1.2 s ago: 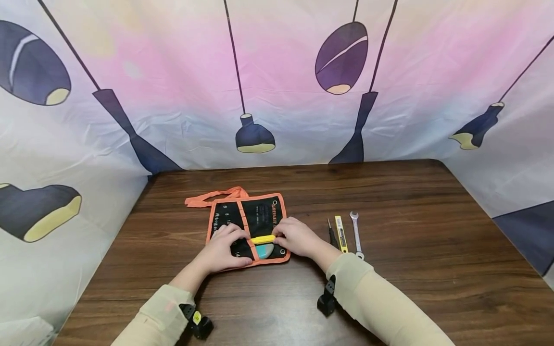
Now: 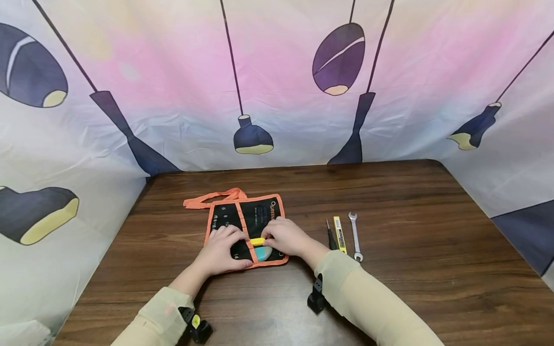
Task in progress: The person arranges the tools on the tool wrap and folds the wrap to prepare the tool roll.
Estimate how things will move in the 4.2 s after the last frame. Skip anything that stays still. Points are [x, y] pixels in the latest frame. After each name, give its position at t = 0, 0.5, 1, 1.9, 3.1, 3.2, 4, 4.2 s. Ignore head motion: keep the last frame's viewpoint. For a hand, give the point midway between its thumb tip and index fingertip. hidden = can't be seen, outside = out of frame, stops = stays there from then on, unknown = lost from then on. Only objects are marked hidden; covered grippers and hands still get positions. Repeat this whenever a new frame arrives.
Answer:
left hand: [244, 253] [244, 253] [244, 253] [242, 248] [243, 240] stops
right hand: [255, 243] [252, 244] [252, 245] [253, 240] [316, 217] [321, 217] [349, 227] [352, 230]

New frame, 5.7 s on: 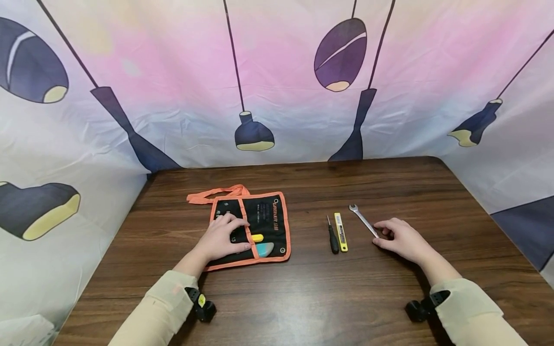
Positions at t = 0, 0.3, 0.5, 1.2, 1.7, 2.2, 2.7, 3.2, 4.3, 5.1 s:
silver open-ended wrench: [367, 224] [367, 222] [367, 222] [371, 220] [370, 216] [366, 211] [343, 210] [325, 213] [286, 224] [273, 224]
right hand: [368, 234] [370, 234] [370, 233] [376, 231] [375, 224] [369, 216] [347, 216] [328, 218] [288, 225] [274, 225]

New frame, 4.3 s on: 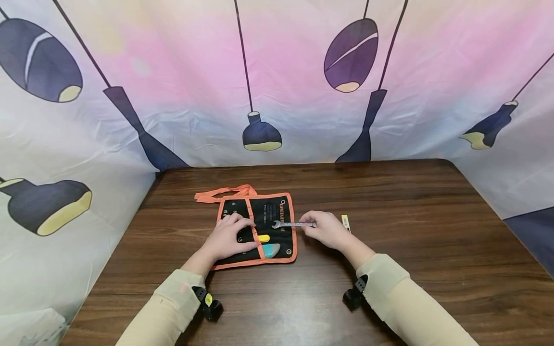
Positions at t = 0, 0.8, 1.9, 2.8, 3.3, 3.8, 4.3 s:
silver open-ended wrench: [294, 225] [281, 226] [273, 227] [275, 227] [275, 227] [272, 228] [268, 228]
right hand: [295, 226] [281, 226] [266, 228] [288, 227] [286, 227] [285, 228] [279, 229]

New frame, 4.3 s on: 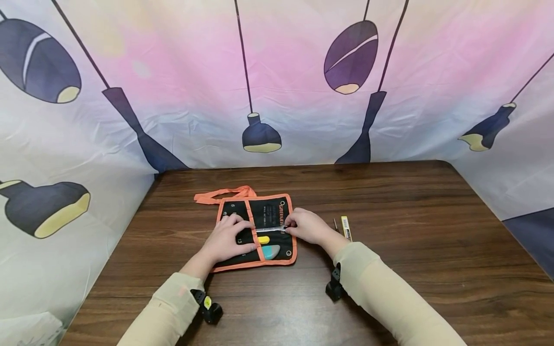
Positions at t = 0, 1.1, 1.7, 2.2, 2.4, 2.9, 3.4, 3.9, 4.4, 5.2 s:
right hand: [279, 230] [262, 231] [260, 231] [269, 224] [282, 219] [308, 215] [332, 219] [345, 227] [346, 228] [354, 228]

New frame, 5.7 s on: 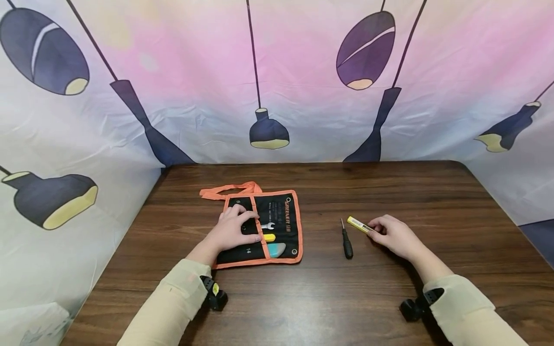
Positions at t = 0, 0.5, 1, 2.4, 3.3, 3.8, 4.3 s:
yellow utility knife: [364, 228] [367, 225] [361, 215] [307, 213] [287, 221] [280, 221] [273, 220]
right hand: [362, 231] [363, 227] [353, 217] [302, 211] [283, 218] [275, 219] [269, 220]

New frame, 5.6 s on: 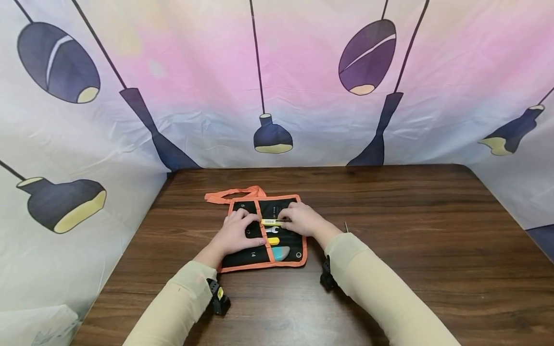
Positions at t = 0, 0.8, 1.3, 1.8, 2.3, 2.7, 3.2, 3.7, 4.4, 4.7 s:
right hand: [273, 224] [286, 221] [286, 218] [290, 220] [287, 220] [284, 216] [285, 219] [285, 218] [277, 221] [273, 221]

